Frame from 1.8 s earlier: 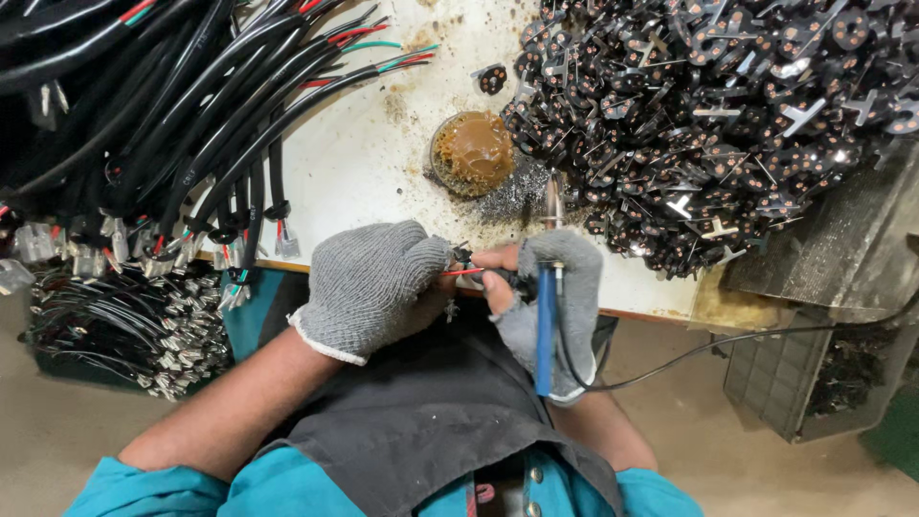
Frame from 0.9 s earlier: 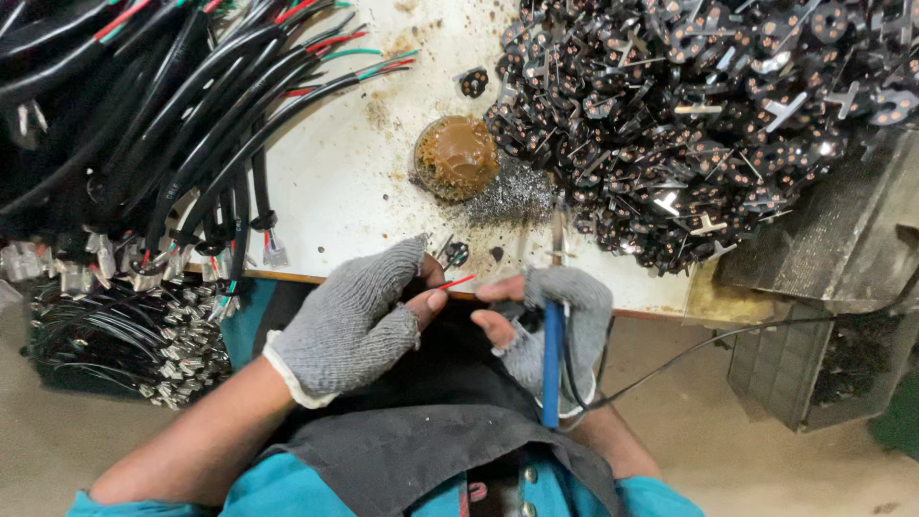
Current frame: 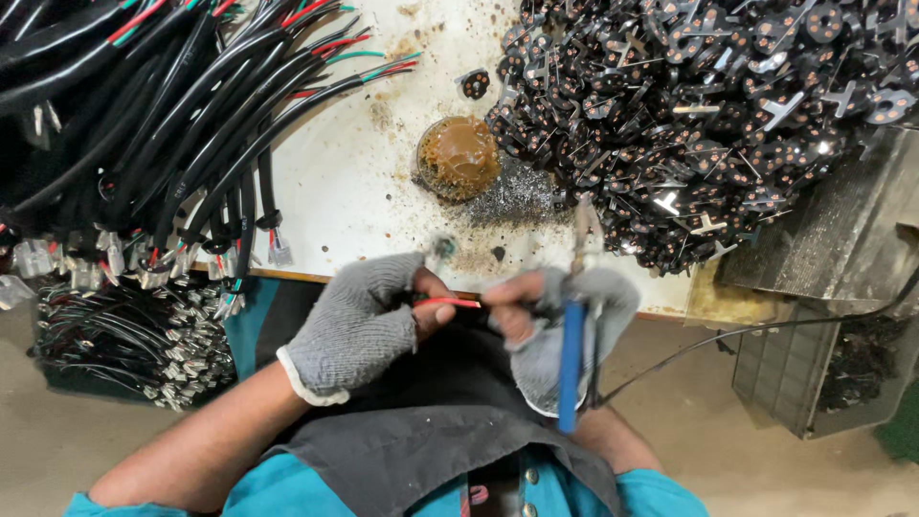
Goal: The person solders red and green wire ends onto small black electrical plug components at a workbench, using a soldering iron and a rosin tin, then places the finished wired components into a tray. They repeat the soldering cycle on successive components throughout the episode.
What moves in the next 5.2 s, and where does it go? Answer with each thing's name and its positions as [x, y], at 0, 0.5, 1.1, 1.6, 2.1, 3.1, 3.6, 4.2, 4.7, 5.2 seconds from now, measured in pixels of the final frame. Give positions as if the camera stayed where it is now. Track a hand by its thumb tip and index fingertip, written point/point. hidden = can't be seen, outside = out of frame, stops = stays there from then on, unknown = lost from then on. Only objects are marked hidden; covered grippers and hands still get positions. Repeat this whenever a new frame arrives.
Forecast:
blue-handled soldering iron: [574, 313] [551, 304] [546, 305] [543, 300] [560, 290] [547, 293] [538, 294] [512, 289] stops
black cable with red and green wires: [419, 302] [434, 296] [431, 295] [431, 294] [360, 182] [362, 197] [430, 294] [435, 252] stops
round black plug component: [444, 247] [452, 239] [447, 232] [450, 234] [377, 123] [375, 113] [478, 264] [448, 254] stops
left hand: [449, 315]/[448, 312] [455, 311]/[456, 298] [442, 316]/[444, 299] [441, 316]/[442, 296] [403, 185]/[381, 182] [407, 191]/[377, 198] [442, 335]/[426, 319] [432, 278]/[422, 260] [433, 272]/[425, 255] [438, 257]/[428, 253]
right hand: [509, 299]/[564, 278] [474, 309]/[493, 288] [469, 304]/[477, 294] [457, 303]/[483, 284] [504, 270]/[545, 256] [486, 261]/[520, 256] [465, 276]/[481, 253] [448, 276]/[470, 247] [450, 274]/[466, 245] [448, 287]/[469, 250]

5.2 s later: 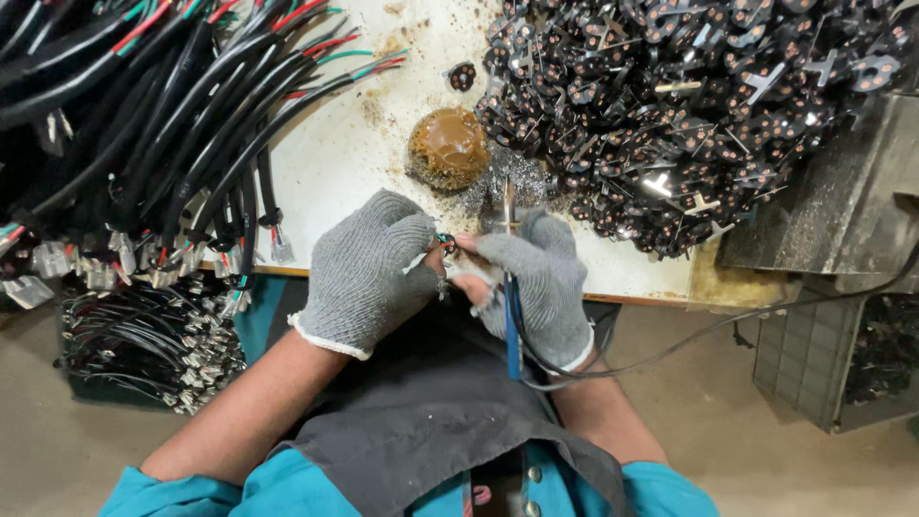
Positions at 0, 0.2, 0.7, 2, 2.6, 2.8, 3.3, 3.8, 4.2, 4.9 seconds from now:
blue-handled soldering iron: [510, 283] [520, 316] [513, 326] [520, 329] [502, 339] [501, 339] [503, 335] [533, 317] [519, 332] [653, 282]
right hand: [448, 278]/[467, 240] [474, 324]/[488, 258] [480, 315]/[488, 288] [491, 315]/[495, 289] [485, 319]/[481, 296] [483, 311]/[479, 301] [481, 320]/[480, 298] [491, 309]/[503, 288] [488, 318]/[493, 296] [633, 263]/[670, 237]

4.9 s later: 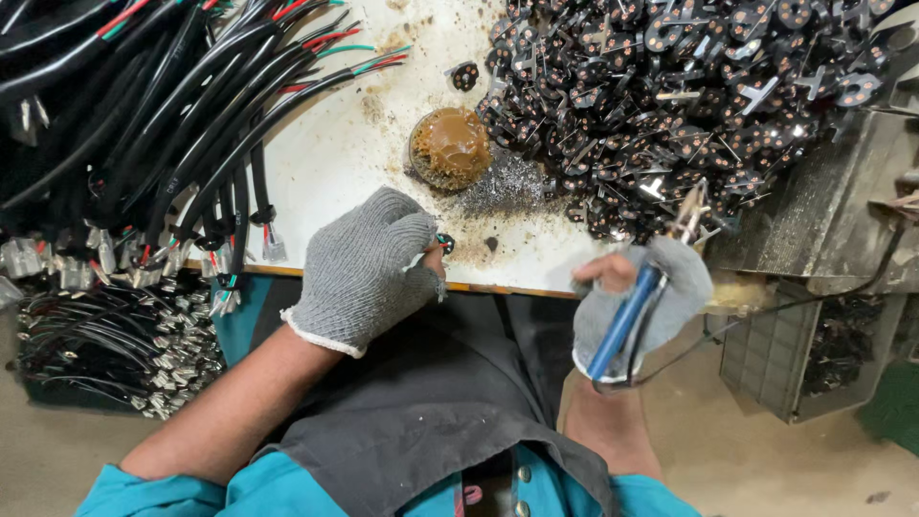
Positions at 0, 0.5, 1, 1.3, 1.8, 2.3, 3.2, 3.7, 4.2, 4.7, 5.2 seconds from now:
blue-handled soldering iron: [646, 284] [623, 258] [535, 256] [527, 248] [506, 277] [520, 280] [519, 286] [515, 293] [510, 292] [525, 286] [512, 295]
black cable with red and green wires: [435, 243] [436, 242] [438, 240] [439, 243] [444, 242] [444, 241] [437, 258] [429, 259] [442, 264] [405, 283] hidden
round black plug component: [445, 243] [446, 243] [446, 242] [448, 244] [453, 241] [451, 240] [459, 251] [461, 256] [459, 254] [474, 247] hidden
round black plug component: [577, 210] [572, 215] [493, 224] [488, 217] [484, 227] [484, 228] [474, 239] stops
left hand: [434, 251]/[425, 244] [437, 248]/[429, 242] [436, 250]/[428, 243] [436, 247]/[430, 241] [441, 253]/[435, 241] [440, 246]/[433, 236] [444, 269]/[442, 243] [439, 264]/[436, 248] [438, 280]/[439, 274] [406, 322]/[414, 244] [567, 263]/[621, 149]
right hand: [628, 266]/[661, 241] [575, 222]/[587, 222] [491, 236]/[494, 226] [485, 229]/[491, 222] [490, 254]/[476, 249] [482, 248]/[485, 235] [452, 268]/[461, 237] [450, 273]/[462, 241] [444, 272]/[464, 236] [457, 264]/[484, 237] [492, 243]/[489, 221]

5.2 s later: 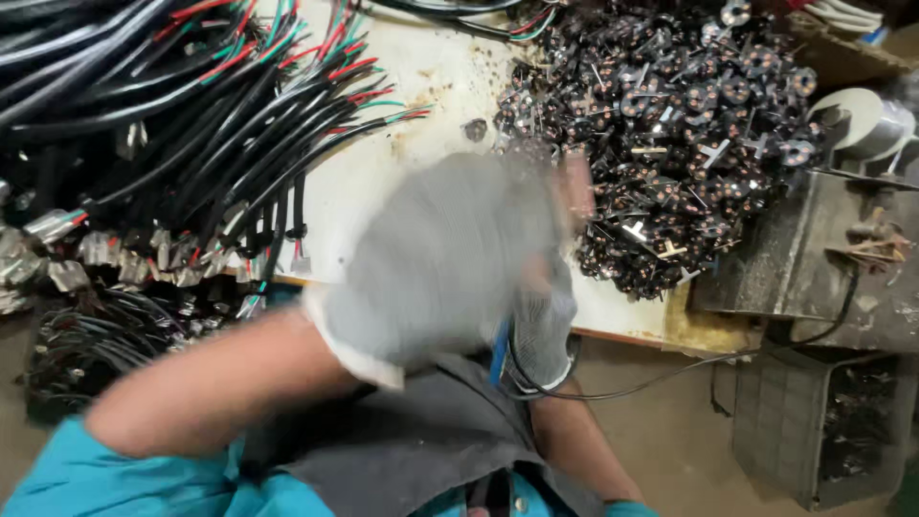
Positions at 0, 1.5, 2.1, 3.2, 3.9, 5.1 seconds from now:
blue-handled soldering iron: [508, 325] [576, 333] [565, 339] [546, 341] [519, 308] [513, 351]
black cable with red and green wires: [297, 165] [419, 352] [432, 327] [420, 324] [374, 212] [422, 290]
left hand: [551, 273]/[591, 177] [390, 375]/[385, 353] [469, 339]/[473, 332] [450, 338]/[446, 320] [424, 217]/[406, 213] [424, 313]/[437, 292]
right hand: [492, 275]/[490, 255] [500, 336]/[533, 306] [482, 338]/[496, 331] [473, 332]/[478, 325] [477, 278]/[490, 267] [477, 360]/[494, 312]

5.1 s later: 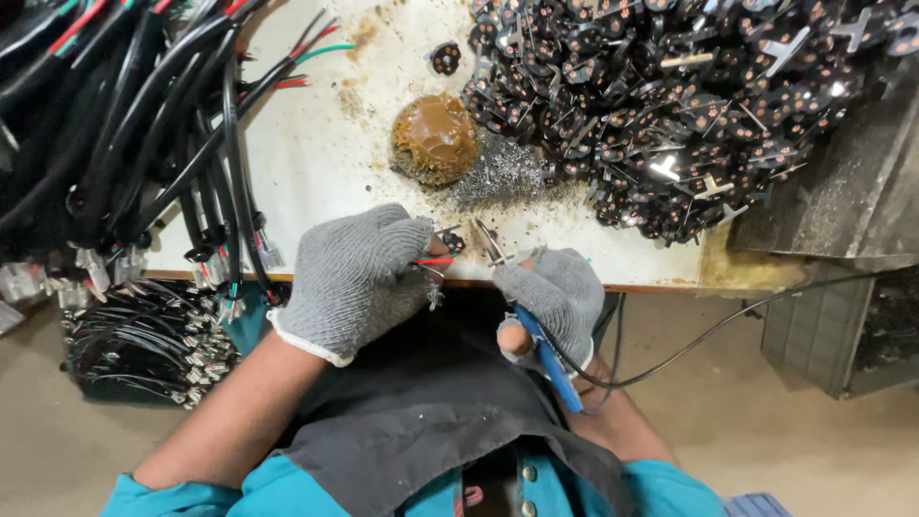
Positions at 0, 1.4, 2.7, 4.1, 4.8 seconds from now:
blue-handled soldering iron: [526, 319] [507, 338] [510, 337] [570, 279] [545, 280]
black cable with red and green wires: [415, 263] [432, 264] [436, 261] [433, 256] [420, 279]
left hand: [423, 284]/[434, 261] [439, 276]/[426, 252] [441, 277]/[431, 253] [443, 269]/[431, 248] [446, 287]/[440, 267]
right hand: [485, 336]/[501, 275] [492, 322]/[482, 303] [490, 316]/[484, 312] [499, 259]/[537, 242] [467, 270]/[479, 266]

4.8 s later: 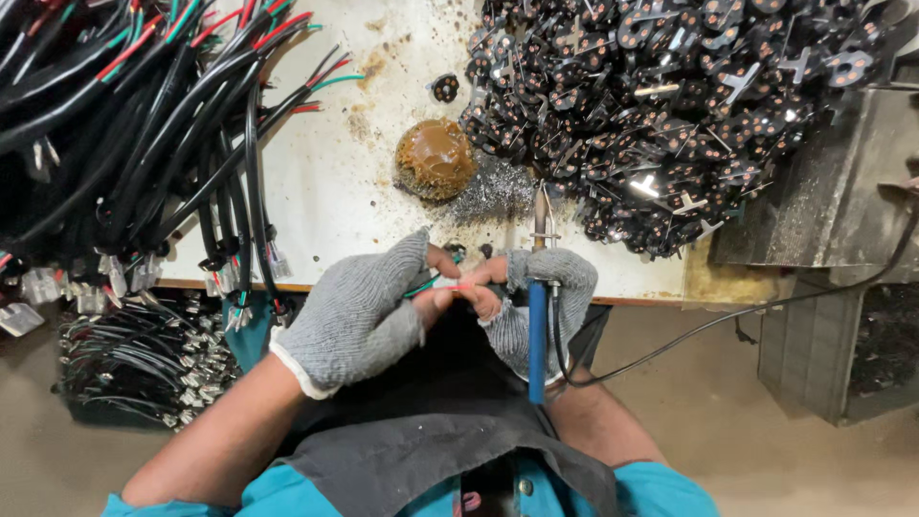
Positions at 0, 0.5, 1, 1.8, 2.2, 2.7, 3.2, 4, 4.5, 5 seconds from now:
blue-handled soldering iron: [538, 293] [536, 287] [599, 276] [563, 281] [542, 301] [495, 302] [502, 294] [510, 340] stops
round black plug component: [454, 254] [452, 252] [367, 167] [384, 143] [428, 247] [438, 254] [447, 260] stops
black cable with red and green wires: [419, 292] [422, 287] [346, 212] [359, 181] [383, 283] [411, 269] [434, 257] [440, 261] hidden hidden
left hand: [444, 299]/[439, 280] [442, 306]/[434, 292] [384, 215]/[363, 222] [397, 190]/[374, 187] [407, 288]/[395, 282] [434, 325]/[443, 297] [430, 285]/[423, 267] [436, 270]/[426, 257] stops
right hand: [464, 284]/[475, 280] [458, 290]/[478, 283] [515, 247]/[573, 243] [499, 253]/[526, 250] [474, 280]/[513, 281] [460, 281]/[452, 262] [449, 274]/[457, 253] [478, 328]/[478, 304] [486, 340]/[479, 317] [486, 333]/[478, 306]

